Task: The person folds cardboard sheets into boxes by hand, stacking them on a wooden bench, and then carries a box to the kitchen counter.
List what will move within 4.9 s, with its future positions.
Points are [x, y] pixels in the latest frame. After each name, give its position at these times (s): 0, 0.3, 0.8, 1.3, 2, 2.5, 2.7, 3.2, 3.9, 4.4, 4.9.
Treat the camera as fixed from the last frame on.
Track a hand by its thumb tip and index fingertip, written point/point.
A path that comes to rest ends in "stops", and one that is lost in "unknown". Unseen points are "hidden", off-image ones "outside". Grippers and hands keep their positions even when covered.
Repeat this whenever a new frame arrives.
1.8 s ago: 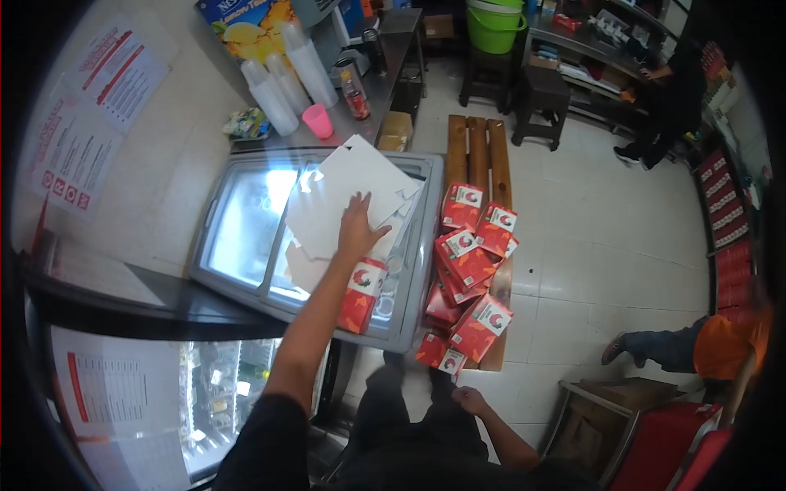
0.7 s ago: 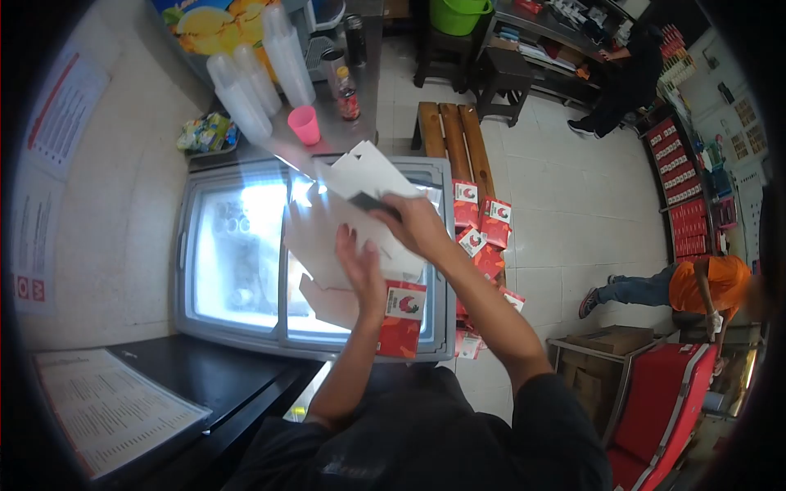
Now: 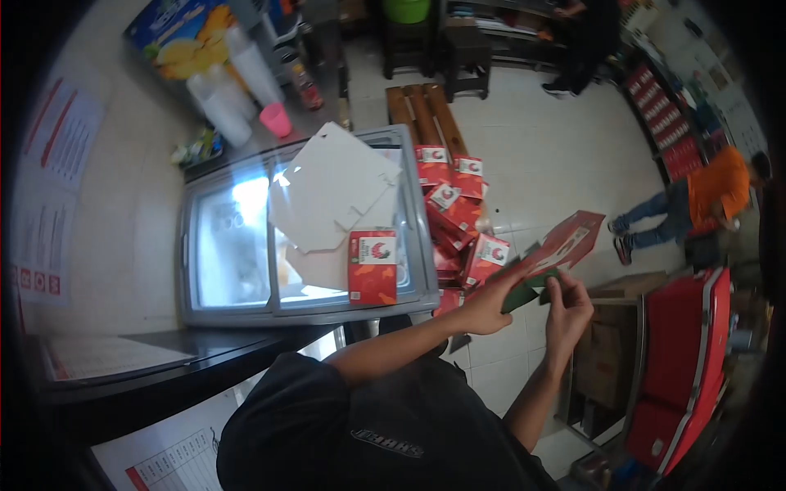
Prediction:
red and white foldable cardboard box: [550, 255] [562, 311] [546, 346] [613, 336] [597, 411] [593, 430] [613, 414] [584, 438] [639, 395] [601, 369] [546, 317]
left hand: [506, 314]/[532, 266] [510, 341]/[547, 303] [549, 336]/[552, 317] [563, 328]/[566, 319] [564, 410]/[600, 361] [574, 412]/[602, 397] [581, 358]/[588, 345] [589, 415]/[591, 399] [620, 382]/[620, 377] [615, 376]/[602, 379] [549, 316]/[557, 314]
right hand: [551, 280]/[553, 275] [558, 319]/[557, 321] [553, 343]/[563, 332] [551, 404]/[567, 399] [609, 405]/[632, 395] [609, 435]/[618, 410] [620, 440]/[621, 439] [615, 436]/[625, 439] [622, 419]/[626, 426] [597, 407]/[604, 416] [587, 330]/[593, 314]

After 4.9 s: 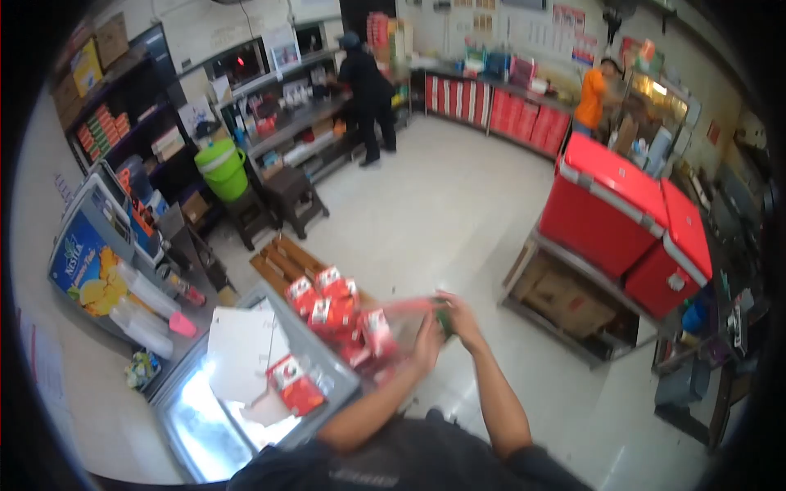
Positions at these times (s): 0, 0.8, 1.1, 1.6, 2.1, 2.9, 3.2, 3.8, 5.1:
red and white foldable cardboard box: [411, 325] [379, 328] [400, 328] [396, 321] [390, 321] [344, 290] [348, 336] [355, 365] [405, 340]
left hand: [421, 323]/[434, 316] [401, 357]/[400, 342] [362, 347]/[347, 323] [390, 341]/[386, 326] [390, 344]/[380, 324] [358, 335]/[345, 309] [371, 353]/[350, 313] [379, 366]/[370, 336] [400, 381]/[396, 371]
right hand: [457, 304]/[456, 291] [411, 321]/[434, 293] [448, 302]/[446, 285] [408, 331]/[428, 308] [384, 317]/[382, 316] [404, 319]/[391, 307] [384, 347]/[380, 315] [376, 351]/[364, 324] [442, 325]/[438, 317]

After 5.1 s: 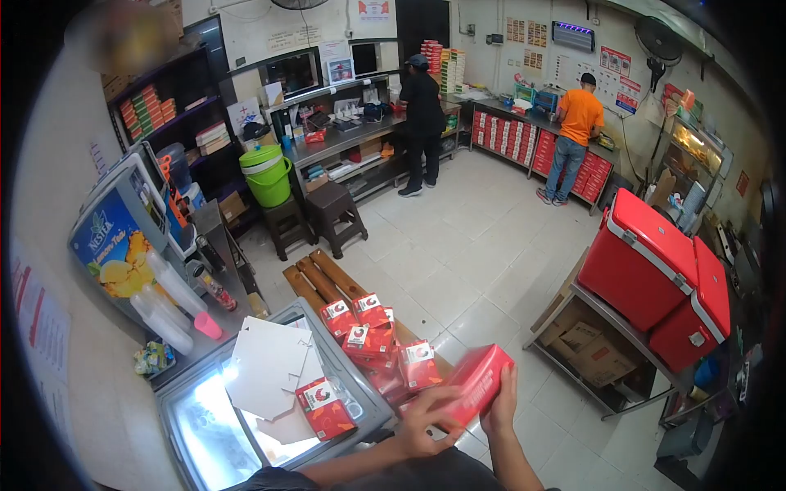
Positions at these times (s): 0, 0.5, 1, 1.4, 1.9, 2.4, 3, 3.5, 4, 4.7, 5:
red and white foldable cardboard box: [473, 385] [415, 411] [429, 411] [416, 413] [373, 373] [214, 412] stops
red and white foldable cardboard box: [271, 367] [271, 367] [271, 367] [271, 367] [271, 367] [271, 367] [270, 357] [303, 325] [393, 294] [414, 342] [416, 328]
left hand: [460, 422]/[456, 412] [413, 385]/[413, 378] [429, 381]/[427, 375] [407, 376]/[404, 373] [386, 360]/[363, 342] [230, 408]/[236, 412] [291, 364]/[284, 358] [290, 338]/[291, 335] [378, 349]/[380, 342] [394, 381]/[399, 337] [386, 352]/[379, 329]
right hand: [499, 371]/[494, 363] [418, 392]/[413, 379] [431, 382]/[424, 366] [424, 429]/[422, 399] [392, 405]/[397, 369] [328, 407]/[344, 384] [339, 408]/[344, 397] [309, 343]/[302, 326] [383, 352]/[379, 348] [414, 340]/[416, 339] [389, 349]/[391, 348]

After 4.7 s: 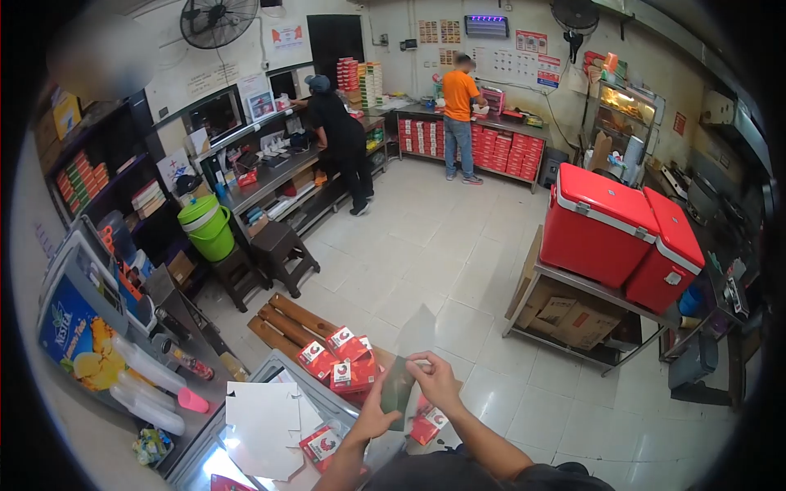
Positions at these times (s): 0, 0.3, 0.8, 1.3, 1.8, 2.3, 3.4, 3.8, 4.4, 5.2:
red and white foldable cardboard box: [405, 368] [404, 355] [413, 372] [373, 353] [411, 377] [444, 397] [361, 403] [413, 325] [521, 267] [438, 185]
left hand: [399, 412]/[389, 368] [384, 388]/[369, 368] [377, 384]/[363, 367] [360, 392]/[333, 382] [374, 404]/[353, 369] [397, 418]/[385, 382] [372, 391]/[358, 377] [418, 328]/[415, 320] [547, 257]/[545, 253] [438, 207]/[436, 205]
right hand: [406, 368]/[407, 366] [385, 384]/[386, 382] [390, 398]/[389, 379] [387, 392]/[392, 389] [424, 374]/[435, 344] [470, 356]/[454, 337] [380, 385]/[379, 377] [471, 329]/[481, 321] [560, 255]/[568, 253] [450, 174]/[451, 173]

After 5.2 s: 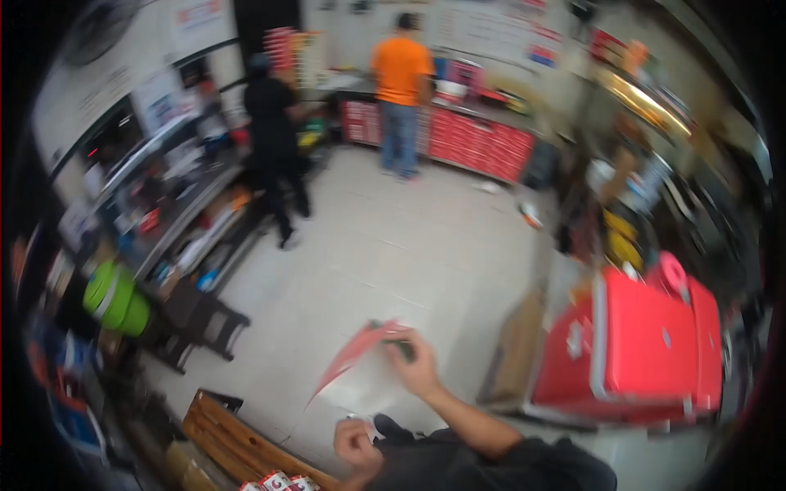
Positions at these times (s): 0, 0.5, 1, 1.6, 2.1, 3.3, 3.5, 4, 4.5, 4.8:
red and white foldable cardboard box: [362, 356] [295, 262] [232, 180] [183, 167] [156, 171] [160, 158] [159, 157] [161, 152] [174, 155] [173, 160]
left hand: [360, 424]/[357, 413] [285, 288]/[272, 271] [231, 204]/[226, 203] [172, 184]/[167, 184] [166, 179]/[163, 184] [165, 161]/[160, 161] [163, 164]/[158, 160] [161, 155]/[159, 151] [165, 155]/[166, 157] [164, 161]/[167, 163]
right hand: [385, 351]/[387, 342] [313, 224]/[309, 230] [217, 203]/[217, 190] [184, 190]/[183, 183] [171, 159]/[169, 159] [161, 155]/[159, 150] [160, 153]/[160, 148] [164, 149]/[161, 143] [187, 144]/[184, 149] [184, 150]/[181, 156]

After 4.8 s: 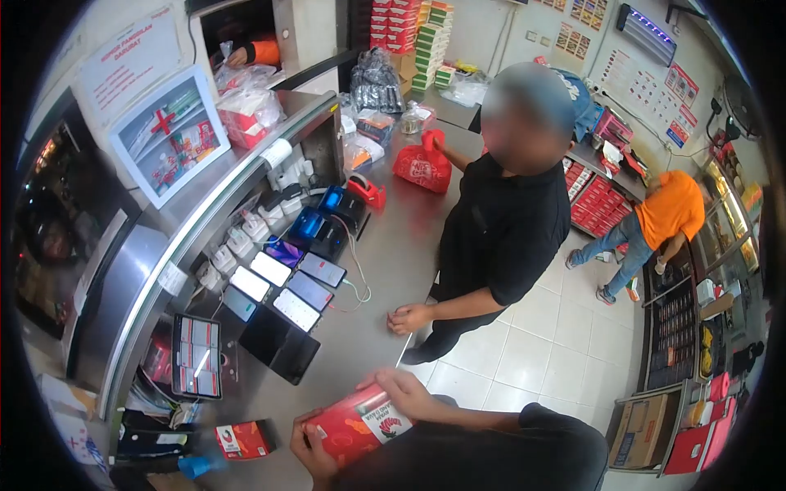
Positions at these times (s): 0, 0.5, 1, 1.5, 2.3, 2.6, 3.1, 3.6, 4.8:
red and white foldable cardboard box: [359, 425] [349, 443] outside outside outside outside [282, 487] outside outside
left hand: [312, 425]/[313, 412] [319, 449]/[311, 449] [271, 484]/[258, 472] [242, 489]/[236, 488] outside outside outside/[260, 479] outside outside
right hand: [378, 378]/[363, 386] [355, 416]/[357, 409] [275, 476]/[257, 464] outside outside/[258, 472] outside/[274, 467] outside/[285, 476] outside outside

